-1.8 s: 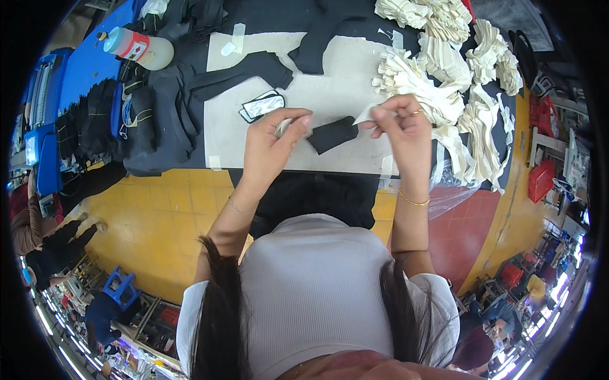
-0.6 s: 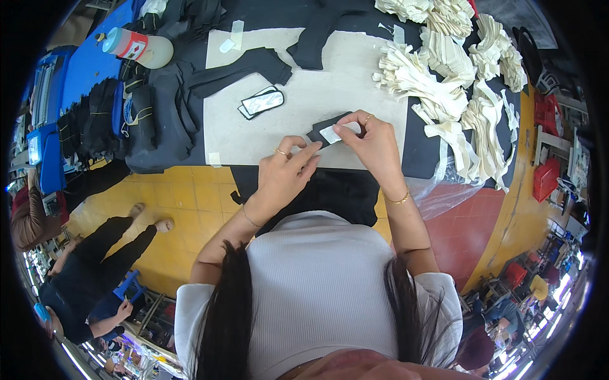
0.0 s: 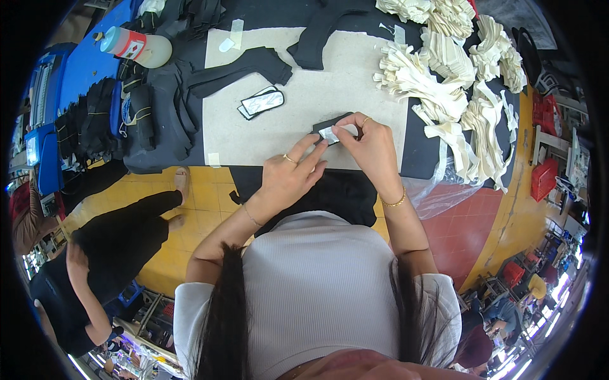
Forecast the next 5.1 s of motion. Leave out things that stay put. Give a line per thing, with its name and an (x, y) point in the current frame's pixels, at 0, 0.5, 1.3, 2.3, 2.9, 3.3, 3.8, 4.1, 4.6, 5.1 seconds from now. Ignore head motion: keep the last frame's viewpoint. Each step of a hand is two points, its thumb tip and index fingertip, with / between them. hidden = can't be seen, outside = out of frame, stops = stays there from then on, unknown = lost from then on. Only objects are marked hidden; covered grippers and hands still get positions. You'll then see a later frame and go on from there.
small black fabric tab: (326, 127) (326, 127) (326, 127) (347, 131) (263, 102) stops
white adhesive strip: (336, 133) (339, 131) (340, 129) (345, 132) (263, 102) stops
white adhesive strip: hidden hidden hidden hidden hidden (291, 137) (310, 149) (318, 149) (281, 139) (303, 141)
white adhesive strip: hidden hidden hidden hidden hidden hidden hidden hidden (362, 136) (346, 138)
left hand: (321, 164)/(324, 144) (322, 163)/(328, 143) (322, 158)/(327, 143) (338, 144)/(331, 128) (252, 104)/(246, 93) (291, 126)/(310, 99) (303, 135)/(320, 108) (313, 133)/(334, 124) (285, 123)/(301, 120) (318, 138)/(324, 132)
right hand: (335, 129)/(341, 125) (345, 126)/(353, 125) (333, 127)/(354, 116) (367, 120)/(365, 115) (369, 121)/(367, 117) (327, 135)/(325, 121) (319, 137)/(322, 122) (333, 133)/(338, 128) (391, 126)/(386, 119) (349, 139)/(360, 113)

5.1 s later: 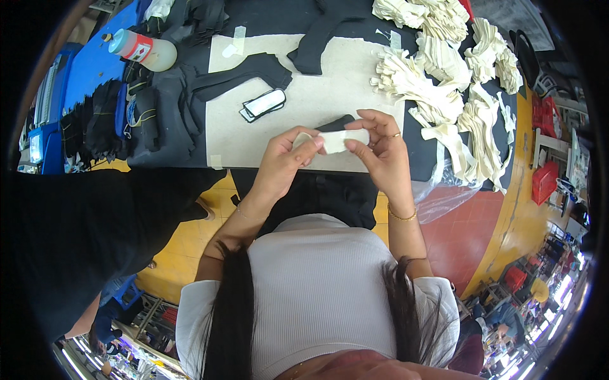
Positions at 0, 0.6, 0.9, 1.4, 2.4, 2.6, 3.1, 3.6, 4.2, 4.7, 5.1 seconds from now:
white adhesive strip: (303, 143) (321, 142) (326, 141) (334, 137) (332, 137) (332, 137) (338, 131) (333, 135) (337, 136) (343, 133) (344, 134)
white adhesive strip: (344, 140) (398, 127) stops
white adhesive strip: hidden hidden hidden hidden hidden hidden hidden hidden (371, 113) (367, 114) (352, 147)
left hand: (317, 140)/(322, 135) (316, 145)/(328, 126) (313, 150)/(325, 147) (306, 169)/(312, 152) (320, 171)/(325, 148) (321, 170)/(325, 147) (327, 149)/(325, 143) (328, 150)/(323, 130) (329, 153)/(325, 133) (336, 147)/(330, 130) (337, 146)/(335, 133)
right hand: (346, 141)/(357, 115) (346, 146)/(350, 125) (340, 140)/(346, 131) (342, 130)/(350, 131) (340, 131)/(347, 130) (339, 131)/(348, 129) (331, 132)/(351, 116) (344, 137)/(346, 122) (379, 116)/(385, 105) (372, 115)/(373, 108) (360, 145)/(363, 139)

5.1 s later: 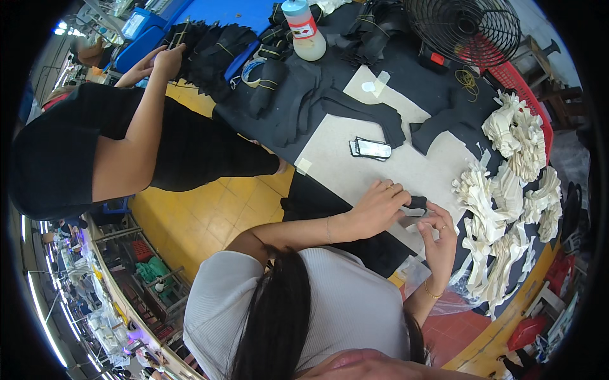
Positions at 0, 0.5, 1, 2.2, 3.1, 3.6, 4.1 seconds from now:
small black fabric tab: (415, 203) (414, 205) (414, 207) (415, 213) (406, 218) (409, 212) (407, 212)
left hand: (401, 215)/(405, 204) (402, 209)/(404, 204) (402, 211)/(402, 204) (410, 208)/(416, 203) (401, 211)/(396, 212) (401, 212)/(388, 217) (394, 205)/(385, 216)
right hand: (419, 224)/(422, 221) (416, 224)/(420, 222) (413, 228)/(417, 223) (426, 215)/(423, 208) (421, 212)/(418, 217) (416, 215)/(418, 222) (422, 216)/(417, 222)

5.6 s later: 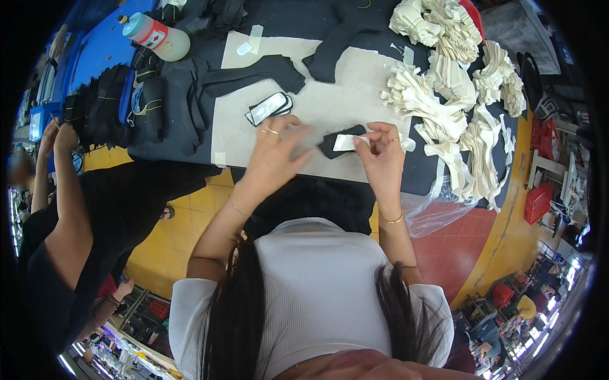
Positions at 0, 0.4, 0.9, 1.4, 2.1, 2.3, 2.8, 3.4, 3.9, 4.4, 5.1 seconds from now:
white adhesive strip: (349, 142) (349, 139) (349, 140) (350, 141) (339, 138) (339, 136) (338, 137) (342, 143) (278, 106) stops
small black fabric tab: (338, 141) (338, 141) (338, 141) (338, 141) (344, 138) (342, 137) (343, 138) (342, 145) (278, 106) stops
white adhesive strip: hidden hidden hidden hidden hidden hidden hidden (382, 136) (358, 138) (341, 142) (341, 141)
left hand: (302, 148)/(303, 123) (325, 171)/(338, 147) (327, 169)/(338, 143) (326, 167)/(337, 145) (329, 152)/(326, 128) (330, 154)/(324, 133) (328, 149)/(326, 129) (330, 150)/(332, 133) (278, 120)/(271, 100) (323, 167)/(320, 145) (328, 175)/(336, 151)
right hand: (355, 139)/(368, 127) (354, 137)/(364, 127) (355, 138)/(366, 127) (360, 140)/(372, 128) (361, 136)/(370, 119) (329, 160)/(328, 131) (354, 147)/(367, 124) (387, 138)/(396, 135) (363, 134)/(366, 130) (347, 138)/(349, 134) (344, 139)/(349, 132)

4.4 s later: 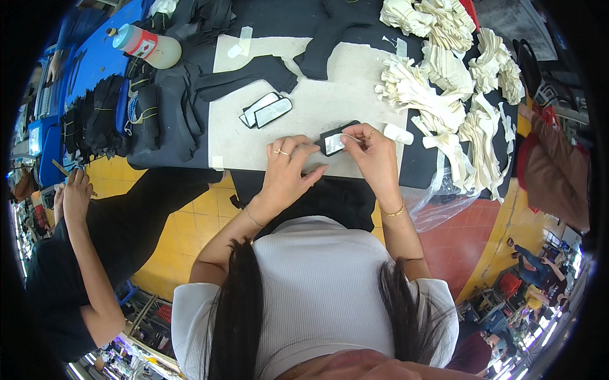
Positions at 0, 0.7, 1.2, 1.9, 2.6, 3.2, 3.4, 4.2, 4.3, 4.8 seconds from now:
white adhesive strip: (399, 134) (399, 134) (399, 134) (399, 134) (401, 138) (393, 135) (393, 134) (337, 142) stops
white adhesive strip: (338, 142) (338, 141) (341, 141) (343, 137) (344, 140) (284, 105) (267, 106) stops
small black fabric tab: (333, 137) (333, 137) (333, 137) (346, 137) (344, 140) (284, 106) (267, 106) stops
left hand: (321, 168)/(316, 147) (326, 176)/(333, 151) (324, 174)/(331, 152) (332, 162)/(334, 145) (335, 151)/(331, 136) (274, 108)/(270, 100) (269, 112)/(256, 97) (316, 169)/(308, 145) (317, 174)/(310, 152) (321, 180)/(321, 155)
right hand: (343, 138)/(345, 133) (341, 139)/(345, 132) (350, 134)/(357, 122) (382, 125)/(384, 112) (397, 140)/(400, 134) (393, 132)/(395, 130) (392, 130)/(396, 129) (332, 139)/(338, 132) stops

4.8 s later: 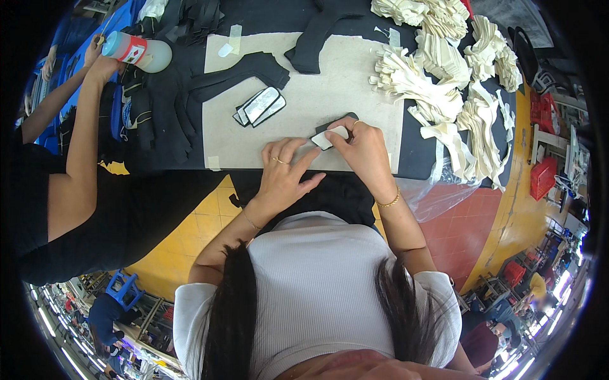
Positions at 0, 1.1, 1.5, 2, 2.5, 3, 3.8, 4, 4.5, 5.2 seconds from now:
white adhesive strip: (329, 137) (331, 134) (333, 133) (324, 136) (315, 134) (331, 137) (263, 117) stops
small black fabric tab: (328, 130) (328, 130) (333, 130) (321, 133) (298, 140) (328, 137) (263, 117) stops
white adhesive strip: hidden hidden hidden hidden hidden (370, 113) (354, 131) (340, 135) (333, 132) (333, 133)
left hand: (319, 175)/(317, 150) (322, 173)/(324, 147) (328, 151)/(317, 127) (321, 147)/(317, 127) (314, 143)/(311, 122) (324, 146)/(323, 130) (281, 133)/(274, 115) (315, 164)/(319, 148) (320, 169)/(323, 150) (323, 171)/(325, 146)
right hand: (330, 135)/(334, 129) (346, 125)/(350, 114) (335, 127)/(352, 107) (335, 143)/(332, 122) (339, 134)/(340, 128) (367, 112)/(363, 108) (341, 129)/(345, 127) (332, 136)/(338, 136) (329, 134)/(338, 131) (328, 135)/(336, 131)

